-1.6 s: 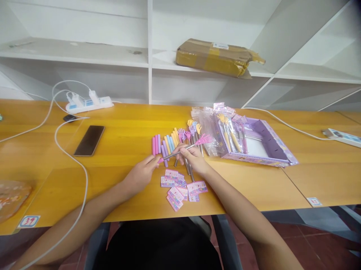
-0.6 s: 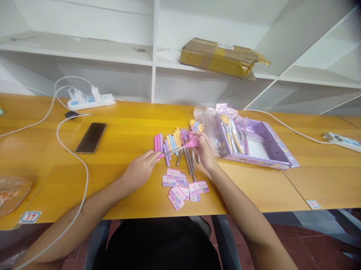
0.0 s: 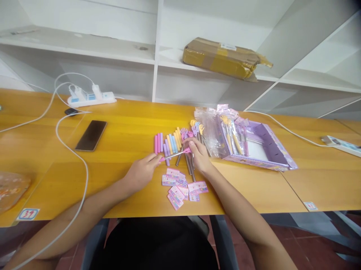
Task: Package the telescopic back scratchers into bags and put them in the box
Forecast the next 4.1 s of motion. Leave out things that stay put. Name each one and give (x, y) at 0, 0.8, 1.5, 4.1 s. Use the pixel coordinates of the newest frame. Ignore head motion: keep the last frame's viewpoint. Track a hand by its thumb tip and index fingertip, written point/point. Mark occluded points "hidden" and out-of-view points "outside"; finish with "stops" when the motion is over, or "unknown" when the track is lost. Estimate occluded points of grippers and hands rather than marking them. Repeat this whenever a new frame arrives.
pink telescopic back scratcher with handle: (173, 155) (170, 160) (169, 157) (185, 164)
left hand: (158, 163)/(163, 160) (159, 165)/(165, 163) (164, 166)/(167, 157) (112, 169)/(114, 166)
right hand: (189, 141)/(183, 145) (179, 148)/(177, 153) (180, 145)/(178, 145) (266, 161)/(264, 165)

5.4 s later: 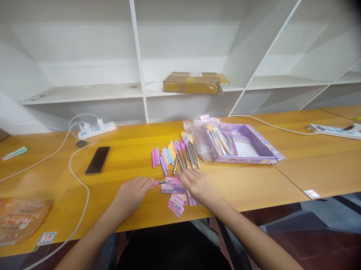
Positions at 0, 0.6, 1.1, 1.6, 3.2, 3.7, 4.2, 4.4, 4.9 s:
pink telescopic back scratcher with handle: (164, 182) (175, 174) (177, 174) (177, 168) (178, 178) (183, 180) (187, 179) (185, 178) (176, 176)
left hand: (150, 186)/(151, 184) (103, 186)/(104, 184) (106, 187)/(105, 186) (125, 181)/(126, 177) (105, 187)/(104, 189) (111, 193)/(112, 189) (113, 197)/(118, 189) (122, 194)/(127, 188) (160, 186)/(162, 182)
right hand: (183, 176)/(177, 172) (254, 166)/(247, 160) (250, 165)/(254, 163) (238, 162)/(233, 157) (260, 169)/(252, 162) (262, 172)/(263, 176) (262, 167)/(263, 171) (250, 165)/(253, 168) (199, 172)/(199, 176)

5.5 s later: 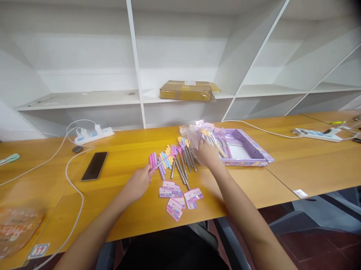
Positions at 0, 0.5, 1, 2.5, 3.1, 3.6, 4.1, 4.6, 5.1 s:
pink telescopic back scratcher with handle: (159, 165) (150, 164) (156, 162) (171, 161) (170, 161) (168, 163) (168, 166) (157, 165) (150, 166)
clear plastic bag: (195, 140) (197, 140) (159, 142) (111, 161) (117, 163) (118, 161) (120, 160) (116, 157) (120, 160)
left hand: (153, 170)/(151, 178) (149, 167)/(150, 171) (159, 175)/(160, 172) (136, 160)/(138, 163) (141, 161)/(142, 164) (144, 163)/(143, 164) (148, 166)/(147, 165) (142, 162)/(143, 163) (148, 166)/(148, 167)
right hand: (196, 149)/(201, 148) (203, 148)/(203, 147) (176, 160)/(170, 156) (173, 163)/(170, 163) (172, 165)/(169, 164) (171, 166)/(169, 166) (169, 169)/(167, 168) (167, 171)/(167, 171) (167, 172)/(165, 172)

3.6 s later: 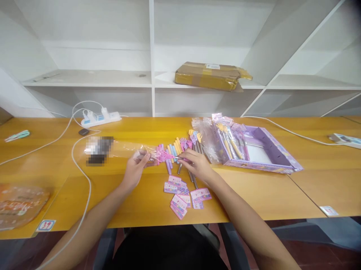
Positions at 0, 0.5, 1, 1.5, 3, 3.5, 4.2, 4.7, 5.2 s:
pink telescopic back scratcher with handle: (176, 157) (176, 161) (164, 157) (157, 158) (145, 157) (143, 154) (149, 157) stops
clear plastic bag: (122, 149) (124, 149) (120, 145) (125, 149) (141, 154) (140, 152) (143, 151) (144, 152) (146, 153)
left hand: (150, 155)/(148, 155) (154, 158)/(153, 157) (148, 154)/(149, 154) (154, 158)/(154, 159) (165, 168)/(166, 168) (161, 164)/(160, 165) (167, 172)/(168, 176) (171, 180)/(167, 181) (169, 176)/(166, 183)
right hand: (180, 161)/(177, 160) (177, 164)/(174, 162) (174, 166)/(174, 165) (174, 166)/(172, 166) (167, 172)/(169, 166) (175, 166)/(171, 161) (171, 175)/(171, 172) (169, 176)/(170, 174) (168, 175)/(170, 169)

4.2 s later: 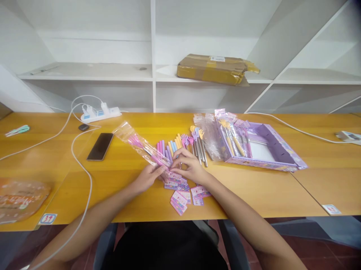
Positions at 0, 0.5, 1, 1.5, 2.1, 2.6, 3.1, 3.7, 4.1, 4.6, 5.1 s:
pink telescopic back scratcher with handle: (149, 153) (151, 155) (151, 155) (156, 156) (171, 171) (160, 187) (156, 203) (156, 210) stops
clear plastic bag: (143, 147) (144, 148) (146, 150) (151, 149) (170, 165) (162, 188) (158, 202) (157, 207) (158, 208) stops
pink label card: (175, 176) (175, 176) (175, 176) hidden hidden hidden (174, 177) (175, 177) (176, 171) (170, 158) (170, 158)
left hand: (168, 169)/(169, 172) (171, 176)/(167, 177) (169, 172)/(167, 179) (169, 173)/(168, 181) (171, 187)/(160, 193) (159, 157)/(159, 155) (157, 156)/(157, 161) (161, 158)/(160, 162) (162, 160)/(163, 164) (166, 167)/(165, 165) (166, 168)/(165, 163)
right hand: (172, 171)/(172, 169) (170, 173)/(170, 171) (168, 172)/(170, 166) (170, 167)/(173, 171) (172, 169)/(173, 167) (167, 181)/(168, 180) (178, 183)/(180, 175) (179, 184)/(181, 174) (177, 174)/(182, 171) (172, 161)/(176, 159) (172, 163)/(174, 156)

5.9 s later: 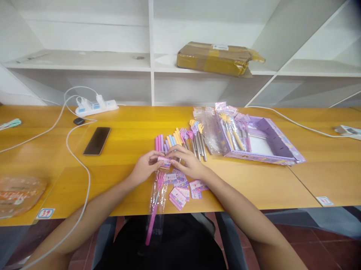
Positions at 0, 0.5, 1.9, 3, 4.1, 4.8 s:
pink telescopic back scratcher with handle: (155, 205) (156, 205) (156, 205) (163, 163) (246, 135) (246, 135)
clear plastic bag: (156, 204) (157, 203) (157, 203) (160, 160) (245, 132) (245, 133)
pink label card: (164, 161) (165, 161) (164, 161) (140, 137) (242, 114) (243, 115)
left hand: (165, 162)/(164, 157) (165, 162)/(164, 158) (165, 162)/(167, 162) (155, 150)/(150, 147) (156, 154)/(157, 152) (151, 152)/(150, 152)
right hand: (171, 162)/(165, 160) (171, 163)/(163, 157) (176, 161)/(170, 163) (168, 177)/(166, 171) (245, 134)/(247, 134) (195, 140)/(197, 142)

